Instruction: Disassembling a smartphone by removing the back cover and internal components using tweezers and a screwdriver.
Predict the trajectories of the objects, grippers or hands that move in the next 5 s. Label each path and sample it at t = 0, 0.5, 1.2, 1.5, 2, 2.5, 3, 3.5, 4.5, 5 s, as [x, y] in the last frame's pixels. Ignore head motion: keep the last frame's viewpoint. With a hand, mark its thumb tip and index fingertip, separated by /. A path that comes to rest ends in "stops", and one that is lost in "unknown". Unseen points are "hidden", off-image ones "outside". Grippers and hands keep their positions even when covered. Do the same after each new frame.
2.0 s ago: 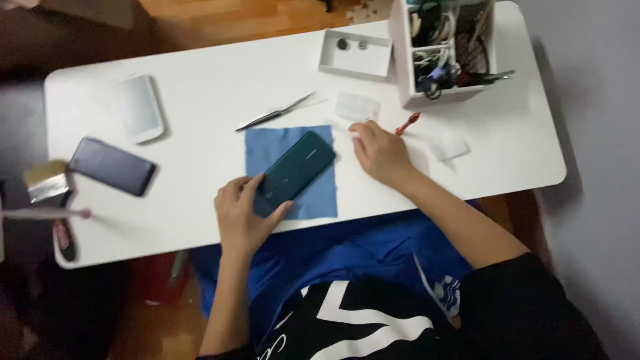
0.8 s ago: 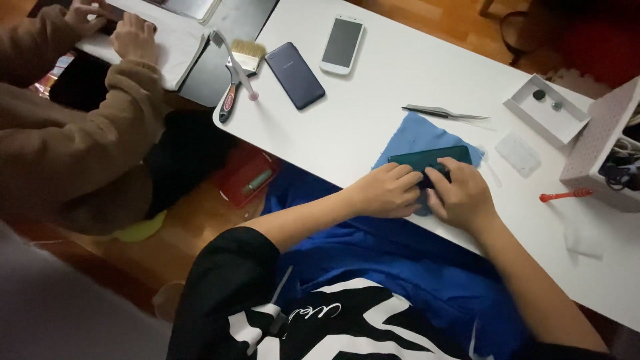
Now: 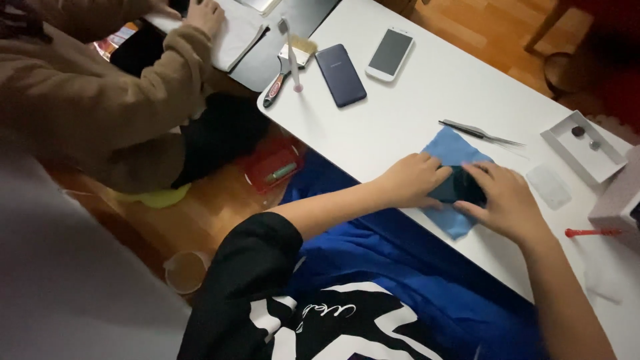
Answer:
thin translucent plastic pry tool: [521, 194] [521, 194] [521, 194] [521, 194] [521, 194] [521, 194] hidden hidden [529, 203] [509, 208]
left hand: [440, 210]/[441, 176] [436, 211]/[456, 150] [444, 219]/[429, 156] [445, 219]/[424, 153] [446, 218]/[428, 154] [445, 219]/[446, 168] [445, 217]/[442, 178] [446, 217]/[443, 181] [450, 210]/[444, 176] [483, 207]/[488, 177]
right hand: [458, 205]/[462, 165] [450, 211]/[467, 171] [449, 210]/[477, 176] [446, 200]/[478, 163] [445, 192]/[460, 160] [446, 184]/[455, 165] [466, 173]/[466, 170] [516, 175]/[509, 167] [532, 213]/[527, 212] [515, 204]/[511, 210]

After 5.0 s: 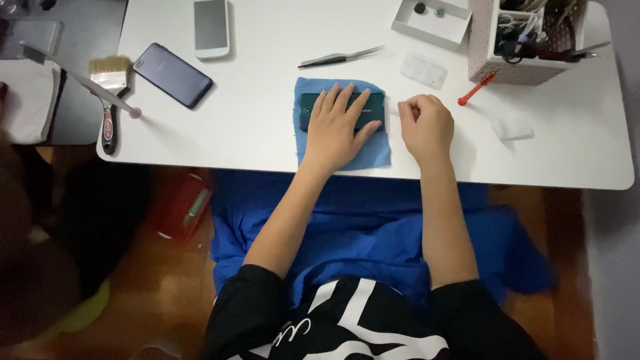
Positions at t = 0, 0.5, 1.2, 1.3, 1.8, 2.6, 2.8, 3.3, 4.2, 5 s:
thin translucent plastic pry tool: [399, 110] [397, 110] [396, 108] [397, 109] [395, 109] [392, 101] [392, 101] [388, 111] [388, 126] [385, 125]
right hand: [405, 103]/[406, 111] [407, 103]/[408, 112] [408, 102]/[409, 110] [409, 102]/[408, 111] [410, 104]/[407, 114] [402, 101]/[404, 105] [404, 103]/[405, 109] [398, 114]/[399, 123] [394, 125]/[400, 133] [390, 127]/[398, 133]

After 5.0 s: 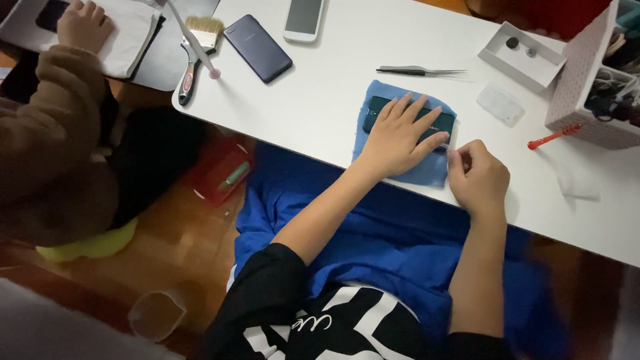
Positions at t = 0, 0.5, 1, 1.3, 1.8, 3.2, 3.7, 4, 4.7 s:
left hand: [446, 137]/[438, 112] [446, 136]/[438, 113] [446, 138]/[438, 112] [445, 137]/[438, 113] [446, 138]/[440, 113] [439, 139]/[432, 135] [434, 152]/[438, 130] stops
right hand: [452, 152]/[458, 161] [455, 153]/[459, 161] [456, 154]/[458, 164] [455, 156]/[458, 163] [454, 155]/[458, 166] [447, 158]/[446, 162] [453, 158]/[453, 159] [456, 157]/[453, 160] [462, 162]/[457, 167]

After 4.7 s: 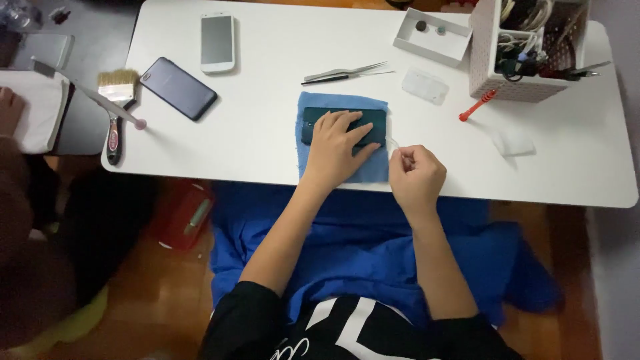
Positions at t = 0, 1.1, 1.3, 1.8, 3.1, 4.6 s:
thin translucent plastic pry tool: [395, 144] [397, 142] [396, 140] [383, 140] [391, 142] [279, 111]
left hand: [373, 146]/[370, 126] [374, 145]/[368, 126] [373, 144]/[368, 125] [374, 145]/[368, 124] [380, 135]/[374, 133] [266, 107]/[274, 106]
right hand: [401, 151]/[398, 156] [405, 150]/[401, 152] [404, 148]/[400, 150] [395, 148]/[393, 149] [401, 146]/[396, 143] [315, 142]/[306, 112]

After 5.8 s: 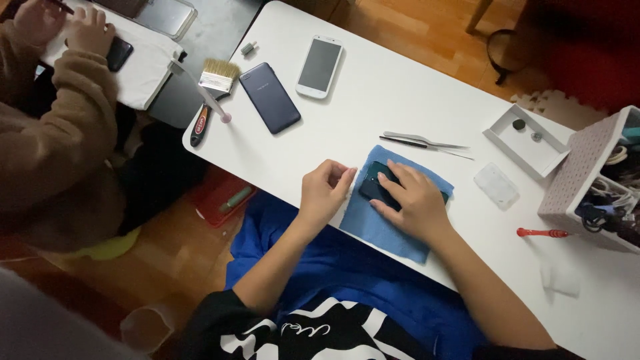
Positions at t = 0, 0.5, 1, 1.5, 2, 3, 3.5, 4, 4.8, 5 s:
thin translucent plastic pry tool: [354, 174] [358, 206] hidden hidden hidden hidden [395, 194] [420, 165] [447, 151] [436, 154]
left hand: [355, 170]/[349, 173] [357, 209]/[354, 211] [397, 233]/[393, 234] [413, 240]/[411, 244] [420, 245]/[419, 249] [436, 291]/[436, 286] [394, 202]/[393, 186] [412, 214]/[410, 177] [411, 219]/[411, 182] [410, 221]/[411, 185]
right hand: [375, 199]/[379, 177] [375, 200]/[380, 178] [388, 191]/[381, 177] [389, 191]/[382, 179] [389, 192]/[382, 175] [394, 187]/[387, 178] [402, 200]/[394, 199] [424, 156]/[424, 153] [424, 164]/[425, 153] [425, 166]/[421, 141]

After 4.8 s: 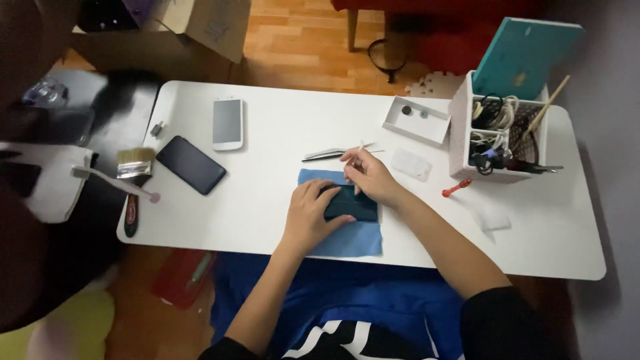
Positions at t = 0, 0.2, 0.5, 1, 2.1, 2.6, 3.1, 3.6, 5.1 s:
thin translucent plastic pry tool: [360, 151] [350, 157] [347, 159] [349, 159] [358, 167] [362, 166] [372, 164] [379, 141] [343, 154]
right hand: [347, 168]/[345, 159] [346, 169]/[334, 151] [341, 177]/[337, 164] [340, 176]/[340, 171] [359, 184]/[356, 182] [367, 186]/[368, 187] [372, 191]/[372, 189] [378, 161]/[377, 160] [340, 174]/[341, 173]

